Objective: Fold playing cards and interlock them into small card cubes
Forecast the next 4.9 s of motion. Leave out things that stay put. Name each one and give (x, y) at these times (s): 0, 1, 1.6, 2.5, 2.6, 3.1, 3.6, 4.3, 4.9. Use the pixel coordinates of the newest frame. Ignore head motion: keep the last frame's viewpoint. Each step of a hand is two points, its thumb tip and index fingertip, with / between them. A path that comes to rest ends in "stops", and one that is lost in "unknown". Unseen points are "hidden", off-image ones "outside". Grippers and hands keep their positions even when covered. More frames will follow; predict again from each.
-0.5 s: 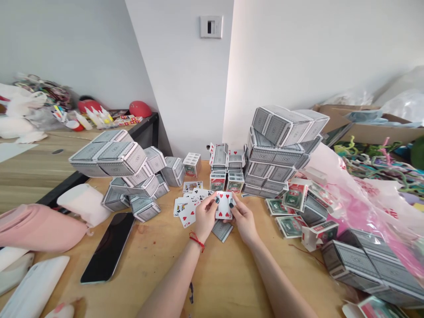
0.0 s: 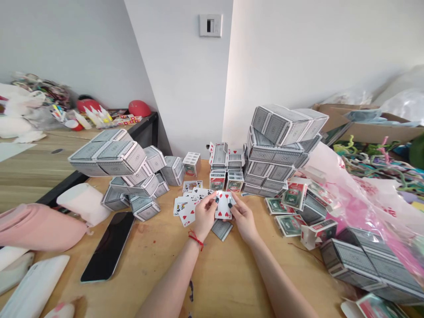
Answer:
red hearts playing card: (224, 206) (224, 214) (226, 214) (224, 216) (225, 216) (221, 215) (216, 216) (217, 220) (218, 220)
left hand: (218, 203)/(218, 194) (221, 206)/(221, 204) (220, 205)/(222, 201) (219, 207)/(224, 205) (220, 207)/(225, 205) (216, 205)/(222, 204) (213, 204)/(221, 201) (217, 206)/(227, 203) (222, 208)/(217, 218)
right hand: (231, 207)/(231, 192) (230, 206)/(233, 207) (231, 206)/(230, 203) (232, 208)/(232, 207) (232, 208)/(233, 207) (230, 208)/(228, 205) (225, 206)/(225, 206) (223, 213)/(218, 215) (221, 213)/(221, 220)

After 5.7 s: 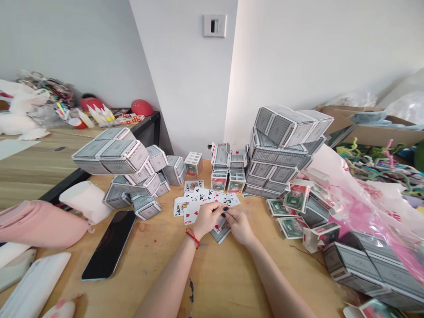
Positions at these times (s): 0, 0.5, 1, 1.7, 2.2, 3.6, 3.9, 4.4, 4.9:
red hearts playing card: (220, 221) (220, 219) (229, 204) (224, 208) (224, 216) (227, 213) (225, 215) (224, 216) (223, 219)
left hand: (225, 207)/(231, 208) (224, 206)/(225, 214) (224, 206)/(223, 201) (218, 202)/(218, 201) (220, 203)/(223, 203) (220, 207)/(222, 204) (219, 206)/(220, 205) (224, 204)/(224, 208) (222, 204)/(224, 211)
right hand: (222, 214)/(218, 215) (222, 214)/(220, 222) (237, 202)/(233, 203) (230, 209)/(228, 203) (227, 210)/(226, 207) (232, 209)/(232, 205) (231, 209)/(231, 208) (231, 209)/(228, 208) (227, 211)/(217, 217)

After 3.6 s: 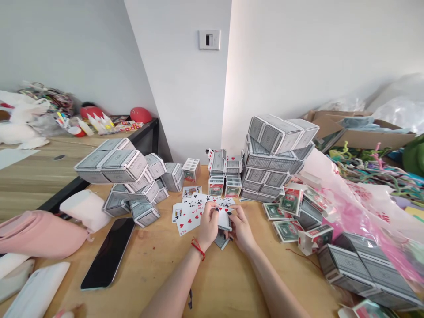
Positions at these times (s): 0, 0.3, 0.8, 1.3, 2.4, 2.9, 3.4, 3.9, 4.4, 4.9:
left hand: (217, 212)/(219, 209) (216, 212)/(217, 210) (221, 209)/(221, 214) (219, 210)/(221, 216) (222, 210)/(221, 218) (220, 210)/(218, 219) (216, 204)/(221, 212) (218, 208)/(215, 218) (223, 211)/(217, 220) (223, 212)/(220, 222)
right hand: (229, 215)/(229, 210) (227, 214)/(228, 213) (228, 214)/(225, 213) (224, 216)/(215, 223) (223, 215)/(216, 216) (221, 217)/(214, 218) (230, 211)/(225, 210) (226, 213)/(226, 209) (230, 210)/(229, 215) (229, 210)/(228, 218)

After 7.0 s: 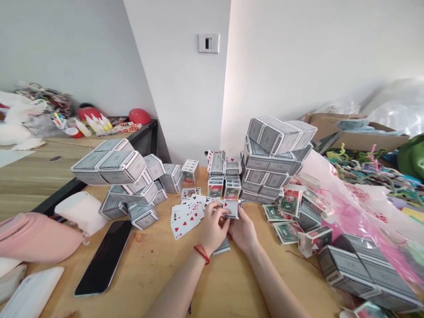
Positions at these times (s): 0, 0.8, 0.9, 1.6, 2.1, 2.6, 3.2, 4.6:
red hearts playing card: (230, 209) (230, 214) (229, 215) (226, 218) (232, 215) (230, 215) (227, 213) (222, 221)
red hearts playing card: hidden (224, 206) (225, 206) (213, 205) (224, 210) (224, 218) (223, 214) hidden
left hand: (227, 221)/(229, 216) (223, 217)/(222, 201) (222, 216)/(223, 203) (208, 206)/(207, 203) (228, 223)/(225, 221) (230, 227)/(227, 220) (223, 223)/(224, 203) (221, 219)/(224, 215)
right hand: (238, 206)/(229, 202) (233, 210)/(227, 208) (231, 211)/(226, 209) (231, 213)/(224, 212) (238, 208)/(231, 206) (238, 209)/(230, 208) (235, 212)/(231, 202) (223, 222)/(222, 214)

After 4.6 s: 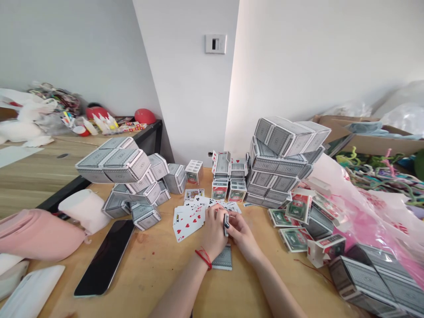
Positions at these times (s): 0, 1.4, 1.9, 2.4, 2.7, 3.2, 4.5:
red hearts playing card: (227, 224) (234, 220) (232, 221) (235, 216) (232, 214) stops
left hand: (225, 222)/(229, 218) (230, 220)/(232, 211) (232, 228)/(236, 216) (231, 227)/(232, 210) (229, 225)/(229, 206) (231, 231)/(231, 208) (219, 223)/(228, 206)
right hand: (228, 226)/(227, 216) (228, 230)/(236, 211) (228, 230)/(232, 212) (228, 226)/(238, 205) (234, 221)/(237, 204) (237, 221)/(236, 205) (235, 217)/(231, 205)

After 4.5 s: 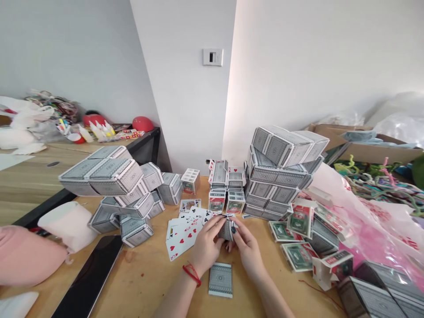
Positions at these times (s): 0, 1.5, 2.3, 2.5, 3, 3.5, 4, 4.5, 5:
left hand: (217, 239)/(226, 219) (220, 244)/(233, 226) (223, 241)/(232, 223) (224, 243)/(232, 223) (224, 243)/(233, 225) (224, 240)/(229, 219) (226, 241)/(231, 221) (225, 231)/(226, 225) (228, 233)/(230, 227)
right hand: (234, 232)/(230, 219) (232, 234)/(228, 234) (233, 233)/(227, 231) (233, 234)/(229, 233) (232, 233)/(232, 239) unknown

